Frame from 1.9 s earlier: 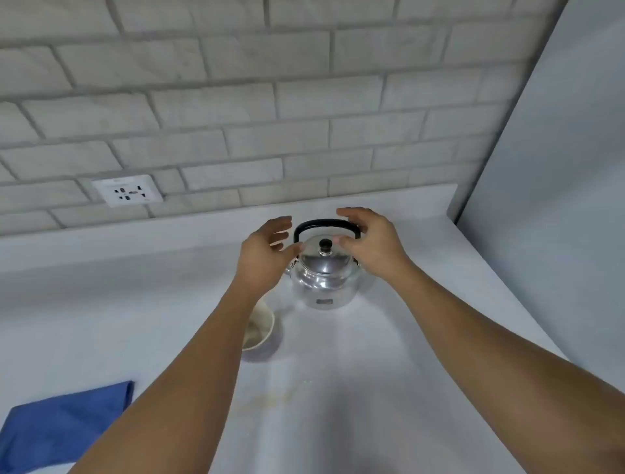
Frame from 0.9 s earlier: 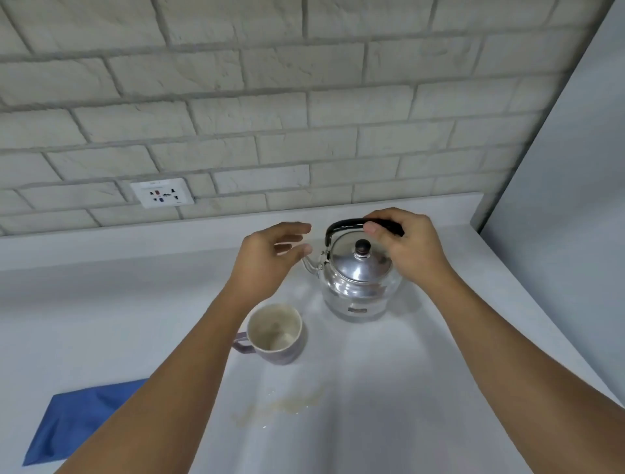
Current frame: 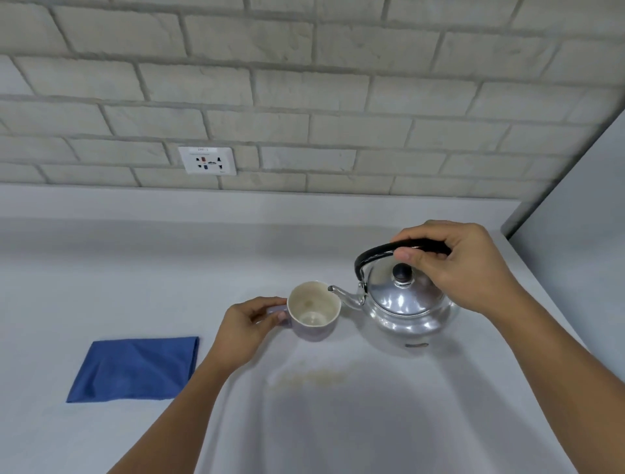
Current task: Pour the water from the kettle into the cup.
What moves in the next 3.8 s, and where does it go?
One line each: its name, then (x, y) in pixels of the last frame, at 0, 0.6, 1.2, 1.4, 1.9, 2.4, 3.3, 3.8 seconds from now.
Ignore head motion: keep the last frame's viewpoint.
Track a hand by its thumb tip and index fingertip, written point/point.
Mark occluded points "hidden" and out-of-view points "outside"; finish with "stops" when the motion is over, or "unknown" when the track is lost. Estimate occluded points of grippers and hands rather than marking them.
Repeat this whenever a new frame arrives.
silver kettle with black handle: (407, 303) (409, 292) (417, 297) (418, 297) (418, 293) (418, 292) (415, 310) (418, 307)
left hand: (283, 314)/(288, 301) (282, 312)/(286, 303) (281, 313)/(285, 304) (281, 313)/(285, 303) (281, 313)/(286, 303) (281, 312)/(287, 304) (283, 312)/(287, 304) (323, 273)/(326, 255)
right hand: (397, 255)/(394, 243) (367, 258)/(362, 252) (368, 259)/(365, 257) (367, 260)/(365, 257) (363, 256)/(362, 256) (359, 254)/(357, 253) (400, 262)/(401, 255) (422, 255)/(427, 248)

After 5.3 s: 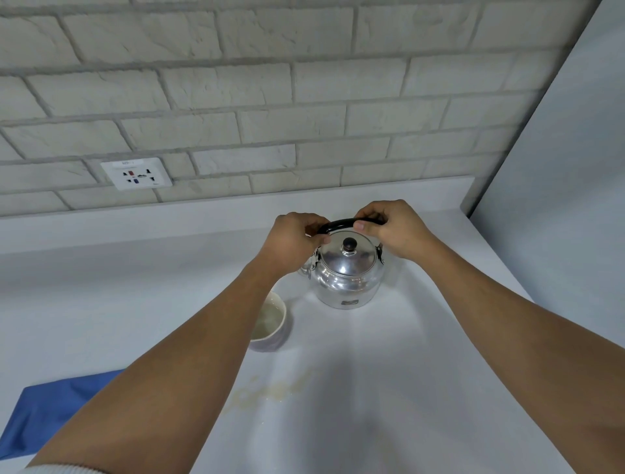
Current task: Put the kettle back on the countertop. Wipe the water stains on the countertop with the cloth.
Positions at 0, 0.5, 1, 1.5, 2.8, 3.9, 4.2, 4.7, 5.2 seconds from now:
folded blue cloth: (54, 409) (54, 409) (54, 409) (68, 418) (254, 473) (330, 409) (305, 403) (339, 387) (287, 444)
left hand: (325, 239)/(329, 229) (305, 242)/(308, 220) (145, 325)/(152, 309) (48, 402)/(70, 372) (233, 461)/(242, 460) (187, 438)/(192, 394) (181, 439)/(189, 394) (162, 437)/(173, 392) (164, 436)/(169, 390)
right hand: (356, 226)/(355, 222) (343, 217)/(343, 207) (178, 305)/(166, 295) (114, 385)/(131, 351) (315, 415)/(292, 415) (333, 413)/(360, 372) (297, 407)/(298, 364) (334, 389)/(339, 350) (292, 453)/(286, 407)

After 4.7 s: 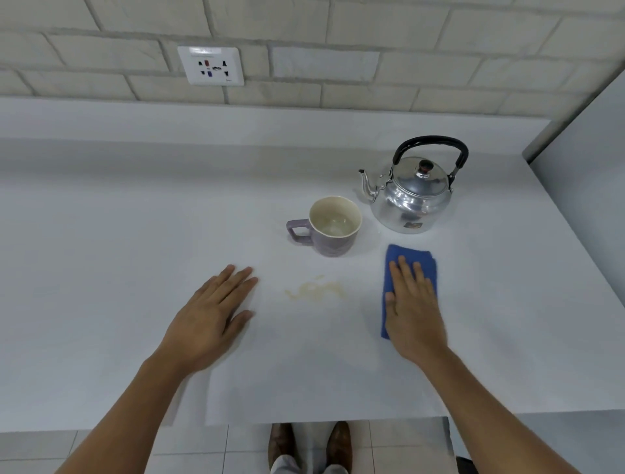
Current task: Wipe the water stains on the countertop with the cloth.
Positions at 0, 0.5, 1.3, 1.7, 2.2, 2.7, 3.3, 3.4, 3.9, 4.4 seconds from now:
folded blue cloth: (408, 286) (365, 321) (309, 299) (285, 333) (336, 328) (339, 331) (319, 319) (297, 309) (196, 278) (184, 282)
left hand: (248, 307)/(251, 276) (247, 307)/(248, 273) (239, 303)/(242, 270) (231, 296)/(235, 269) (293, 302)/(291, 285) (298, 306)/(296, 291) (272, 308)/(279, 302) (251, 298)/(256, 290) (151, 274)/(160, 269) (146, 284)/(140, 272)
right hand: (393, 293)/(400, 262) (359, 333)/(354, 299) (300, 310)/(300, 275) (294, 353)/(268, 330) (379, 315)/(374, 297) (374, 338)/(378, 335) (350, 309)/(352, 304) (333, 296)/(334, 291) (243, 263)/(241, 255) (234, 270)/(232, 257)

